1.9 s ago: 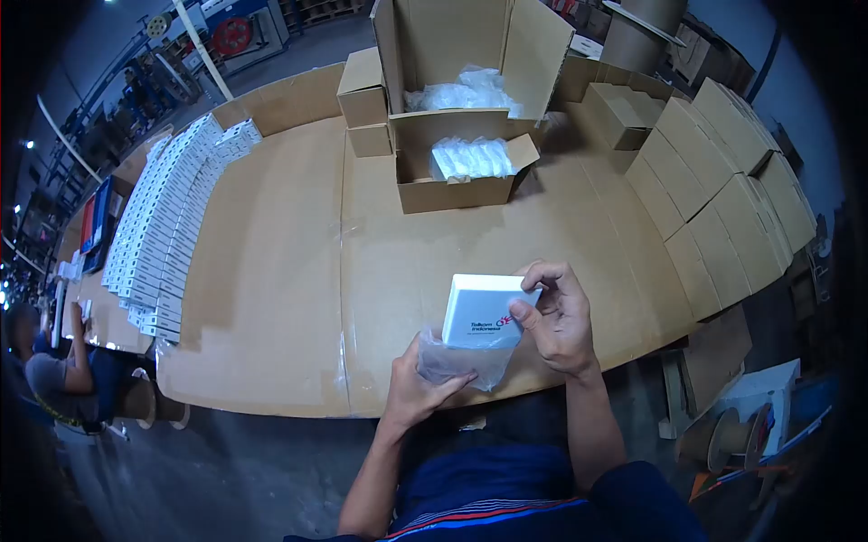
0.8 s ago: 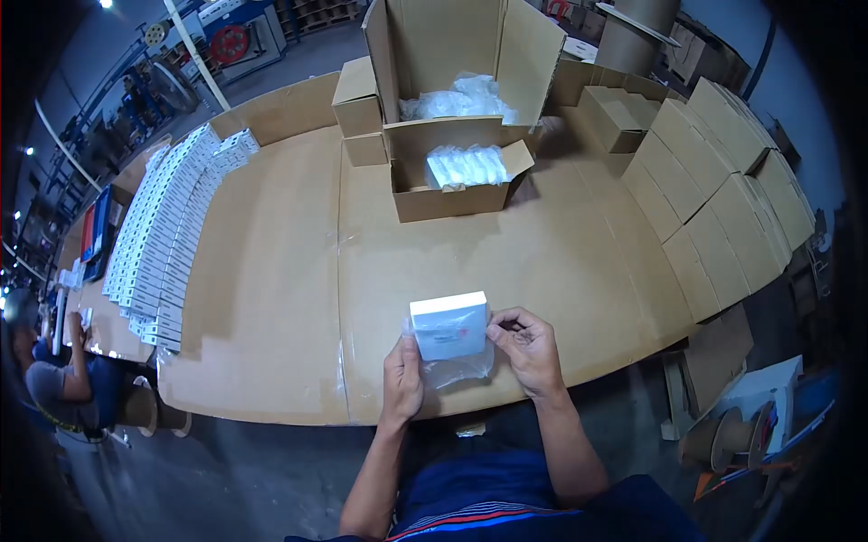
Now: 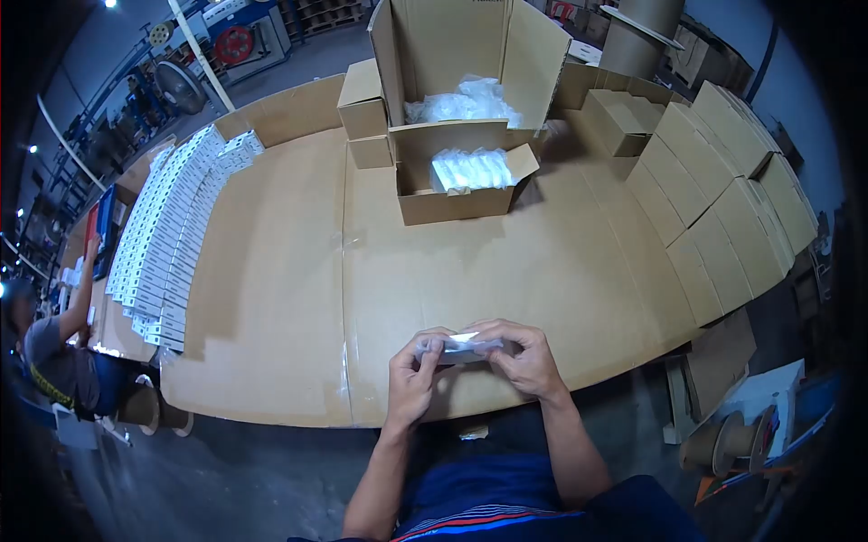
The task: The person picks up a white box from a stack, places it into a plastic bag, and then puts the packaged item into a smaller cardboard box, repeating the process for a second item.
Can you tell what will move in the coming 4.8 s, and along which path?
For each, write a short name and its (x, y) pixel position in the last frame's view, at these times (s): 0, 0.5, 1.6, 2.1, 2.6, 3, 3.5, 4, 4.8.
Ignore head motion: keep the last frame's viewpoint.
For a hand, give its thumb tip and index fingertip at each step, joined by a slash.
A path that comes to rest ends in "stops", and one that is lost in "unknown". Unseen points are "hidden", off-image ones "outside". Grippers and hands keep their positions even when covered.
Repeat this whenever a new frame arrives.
white box with logo: (461, 346) (460, 344) (439, 168) (432, 172) stops
clear plastic bag: (461, 350) (460, 338) (436, 164) (429, 170) stops
white box with logo: hidden hidden hidden hidden hidden (220, 157) (224, 154) (224, 156) (432, 113)
left hand: (436, 341)/(452, 336) (421, 332)/(433, 325) (416, 232)/(400, 191) (413, 235)/(394, 193) (393, 237)/(382, 187) (254, 203)/(246, 191) (236, 168)/(234, 156) (227, 170)/(223, 161) (383, 117)/(366, 129)
right hand: (480, 349)/(474, 337) (475, 358)/(472, 334) (448, 182)/(459, 174) (432, 180)/(436, 173) (433, 196)/(438, 182) (302, 189)/(296, 174) (254, 154)/(243, 143) (254, 149)/(241, 133) (438, 164)/(422, 158)

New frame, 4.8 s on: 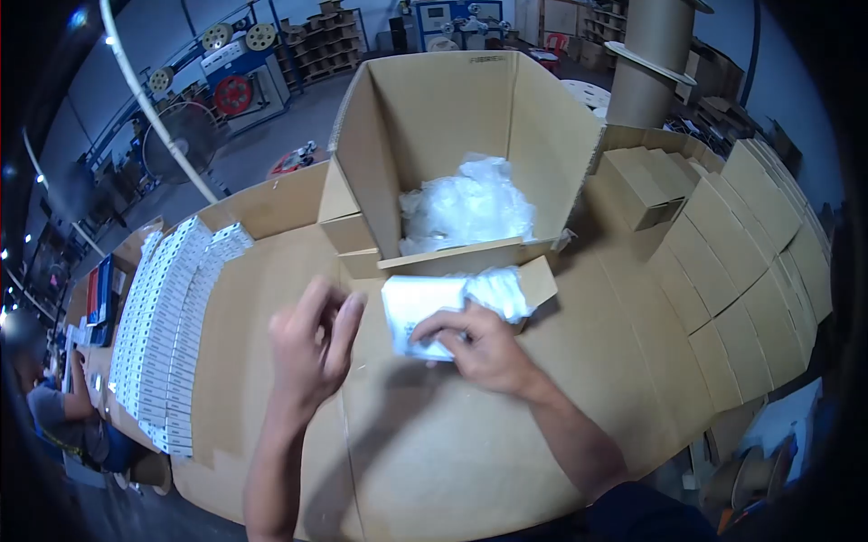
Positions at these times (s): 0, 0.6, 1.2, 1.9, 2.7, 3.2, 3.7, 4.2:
white box with logo: (423, 316) (542, 154) (538, 224) (497, 531) (501, 531) (502, 529) (510, 520) outside
clear plastic bag: hidden hidden (474, 274) (453, 508) (470, 523) (467, 521) (466, 497) (474, 512)
left hand: (361, 301)/(342, 314) (503, 202)/(501, 201) (488, 277)/(447, 271) (430, 504)/(398, 498) (466, 514)/(456, 510) (446, 492)/(440, 491) (484, 526)/(461, 493) (478, 527)/(458, 500)
right hand: (437, 337)/(417, 335) (536, 153)/(516, 157) (496, 272)/(501, 250) (484, 523)/(487, 510) (492, 526)/(497, 517) (495, 522)/(504, 513) (497, 515)/(505, 503) (517, 514)/(560, 486)

